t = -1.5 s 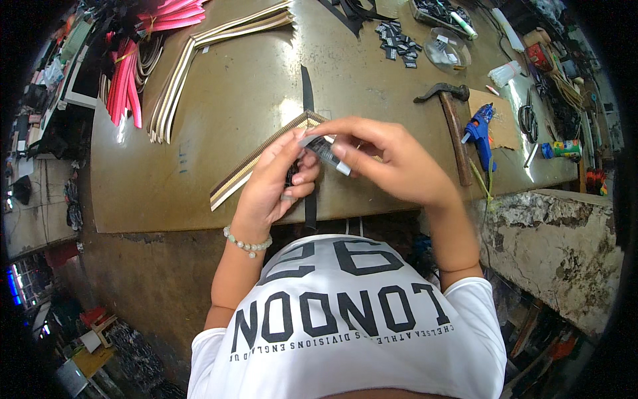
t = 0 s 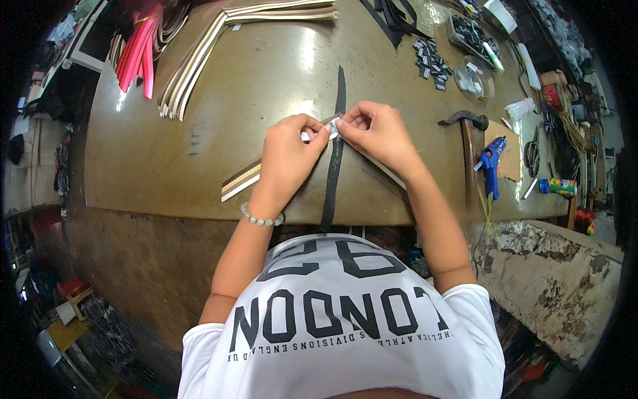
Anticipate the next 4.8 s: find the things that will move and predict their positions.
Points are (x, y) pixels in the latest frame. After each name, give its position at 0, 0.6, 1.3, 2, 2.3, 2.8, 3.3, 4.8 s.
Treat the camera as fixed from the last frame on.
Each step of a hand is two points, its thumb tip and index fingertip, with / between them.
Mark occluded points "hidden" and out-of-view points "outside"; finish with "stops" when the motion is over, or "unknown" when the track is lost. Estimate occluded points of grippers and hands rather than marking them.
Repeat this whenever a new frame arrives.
blue hot glue gun: (490, 160) (490, 160) (490, 160) (492, 155) (500, 162) (518, 171) stops
claw hammer with wooden handle: (470, 152) (470, 152) (470, 152) (470, 152) (470, 152) (470, 152) (470, 138) (454, 152)
V-shaped striped strap: (334, 122) (334, 122) (334, 122) (334, 122) (334, 122) (334, 122) (334, 122) (149, 125)
black ribbon strip: (336, 155) (336, 155) (353, 125) (344, 78) (344, 78) (344, 78) (344, 78) (101, 154)
left hand: (326, 130)/(317, 129) (328, 132)/(321, 125) (332, 136)/(328, 127) (329, 137)/(336, 113) (321, 127)/(318, 107) (317, 128)/(314, 116) (322, 129)/(322, 117) (146, 90)/(122, 89)
right hand: (338, 127)/(347, 126) (357, 159)/(371, 157) (352, 119)/(346, 106) (488, 163)/(499, 146) (493, 176)/(503, 161) (508, 190)/(511, 195) (466, 142)/(462, 144) (449, 155)/(459, 159)

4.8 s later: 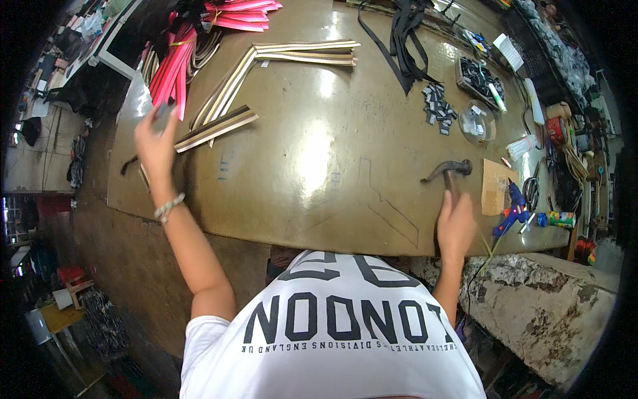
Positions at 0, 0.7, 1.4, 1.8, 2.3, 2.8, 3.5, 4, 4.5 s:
V-shaped striped strap: (177, 143) (178, 156) (223, 86) (292, 46) stops
black ribbon strip: (130, 163) (155, 139) (183, 101) (285, 69) stops
bundle of striped straps: (254, 52) (276, 55) (143, 34) (166, 144) (177, 132) (175, 138) stops
black ribbon strip: hidden hidden hidden (398, 68) (394, 74) (388, 135) (351, 157) (345, 156) (345, 156)
left hand: (178, 111)/(155, 105) (273, 80)/(251, 68) (144, 66)/(128, 48) (167, 157)/(154, 162) (184, 149)/(162, 146) (326, 179)/(325, 181) (336, 236)/(324, 233) (334, 251)/(336, 236) (331, 250)/(333, 234)
right hand: (448, 193)/(459, 197) (446, 194)/(460, 195) (278, 101)/(275, 83) (404, 86)/(414, 86) (419, 107)/(423, 104) (361, 203)/(359, 195) (373, 85)/(368, 84) (420, 137)/(421, 126) (512, 196)/(525, 200)

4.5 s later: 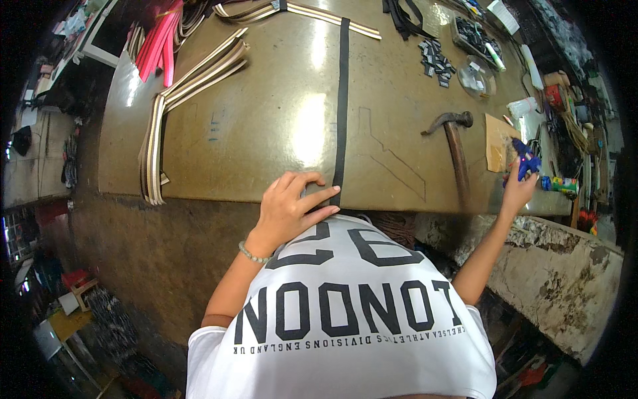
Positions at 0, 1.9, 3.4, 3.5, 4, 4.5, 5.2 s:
blue hot glue gun: (526, 161) (513, 153) (512, 159) (512, 159) (514, 158) (410, 104) (394, 130)
V-shaped striped strap: hidden (160, 100) (339, 117) (338, 119) (352, 123) stops
left hand: (334, 208)/(335, 190) (160, 101)/(149, 106) (309, 134)/(313, 119) (322, 136)/(331, 121) (333, 132)/(340, 122) (338, 131)/(341, 121) (339, 130)/(342, 119)
right hand: (516, 155)/(529, 160) (500, 166)/(499, 166) (347, 122)/(347, 112) (345, 124)/(344, 114) (509, 157)/(517, 169) (400, 114)/(419, 96) (384, 141)/(408, 123)

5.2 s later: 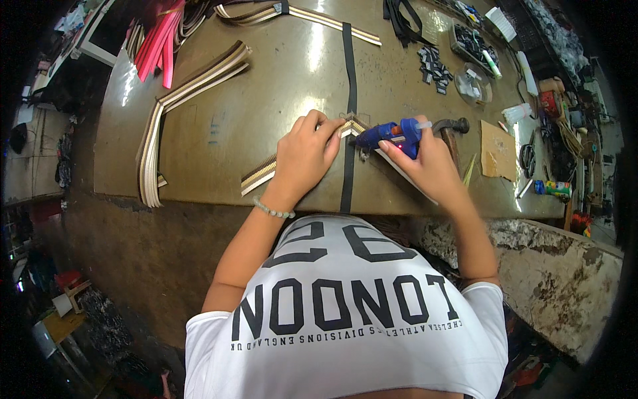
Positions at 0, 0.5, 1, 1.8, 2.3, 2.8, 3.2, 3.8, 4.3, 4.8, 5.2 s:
blue hot glue gun: (395, 137) (510, 168) (509, 173) stops
small black fabric label: hidden hidden (421, 72) (354, 151) (344, 131) (344, 134) (346, 135) hidden hidden (342, 135) (342, 135)
left hand: (338, 135)/(341, 124) (337, 136)/(337, 123) (336, 139)/(336, 127) (348, 159)/(341, 153) (338, 133)/(327, 130) (336, 132)/(335, 121) (341, 137)/(340, 129) (344, 139)/(339, 129) (344, 140)/(345, 124) (337, 141)/(341, 130) (331, 138)/(335, 123)
right hand: (383, 146)/(406, 129) (506, 169)/(505, 183) (418, 74)/(428, 76) (359, 160)/(354, 140) (368, 151)/(369, 145) (349, 219)/(344, 195) (355, 176)/(349, 159) (353, 122)/(357, 119) (368, 135)/(363, 121) (365, 166)/(351, 140) (442, 144)/(457, 131)

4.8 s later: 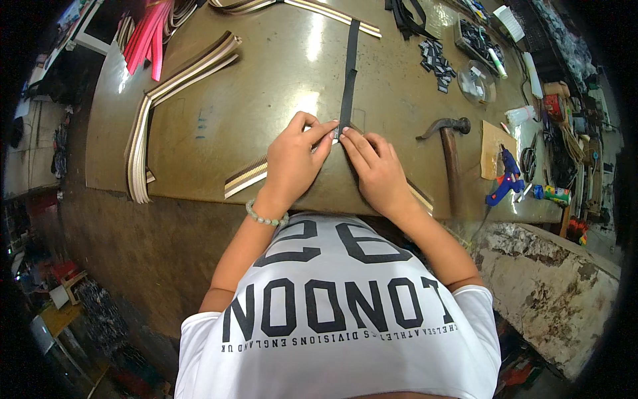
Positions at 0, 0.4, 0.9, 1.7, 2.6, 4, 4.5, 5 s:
claw hammer with wooden handle: (452, 160) (450, 154) (376, 140) (464, 147) stops
black ribbon strip: (347, 100) (347, 100) (347, 100) (356, 92) (374, 83) (355, 155) (353, 145) (350, 154)
V-shaped striped strap: (342, 132) (342, 132) (342, 132) (357, 130) (359, 133) (353, 125) stops
left hand: (330, 137)/(335, 126) (323, 134)/(329, 118) (309, 127)/(318, 108) (332, 145)/(326, 148) (346, 128)/(330, 129) (339, 132)/(349, 114) (342, 129)/(346, 117) (343, 130)/(351, 118)
right hand: (359, 163)/(345, 137) (441, 144)/(458, 131) (378, 148)/(381, 145) (441, 132)/(440, 120) (376, 103)/(368, 83) (415, 176)/(414, 157) (364, 175)/(353, 161) (471, 169)/(470, 169)

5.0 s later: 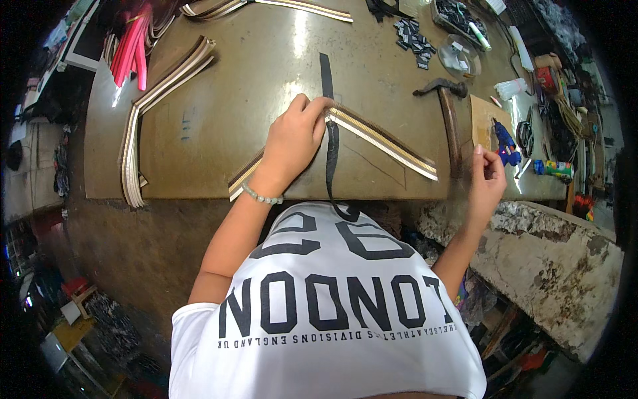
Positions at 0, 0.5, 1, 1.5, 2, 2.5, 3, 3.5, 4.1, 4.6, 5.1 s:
blue hot glue gun: (506, 148) (506, 148) (506, 148) (505, 151) (440, 108) (379, 89) (381, 130) (504, 154) stops
small grey fabric label: hidden hidden hidden hidden hidden hidden hidden (299, 138) (336, 135) (345, 132) (348, 145)
left hand: (322, 116)/(329, 104) (325, 121)/(329, 105) (326, 119)/(331, 105) (327, 114)/(328, 101) (330, 147)/(324, 112) (330, 152)/(324, 112) (324, 148)/(323, 112) (255, 119)/(295, 90) (335, 142)/(333, 134) (343, 142)/(343, 131) (344, 151)/(345, 144)
right hand: (461, 145)/(460, 144) (340, 119)/(337, 110) (371, 127)/(373, 120) (499, 163)/(502, 179) (444, 120)/(453, 106) (374, 98)/(389, 81) (376, 143)/(389, 120) (488, 156)/(495, 167) (369, 138)/(373, 133) (353, 150)/(352, 137) (362, 154)/(356, 139)

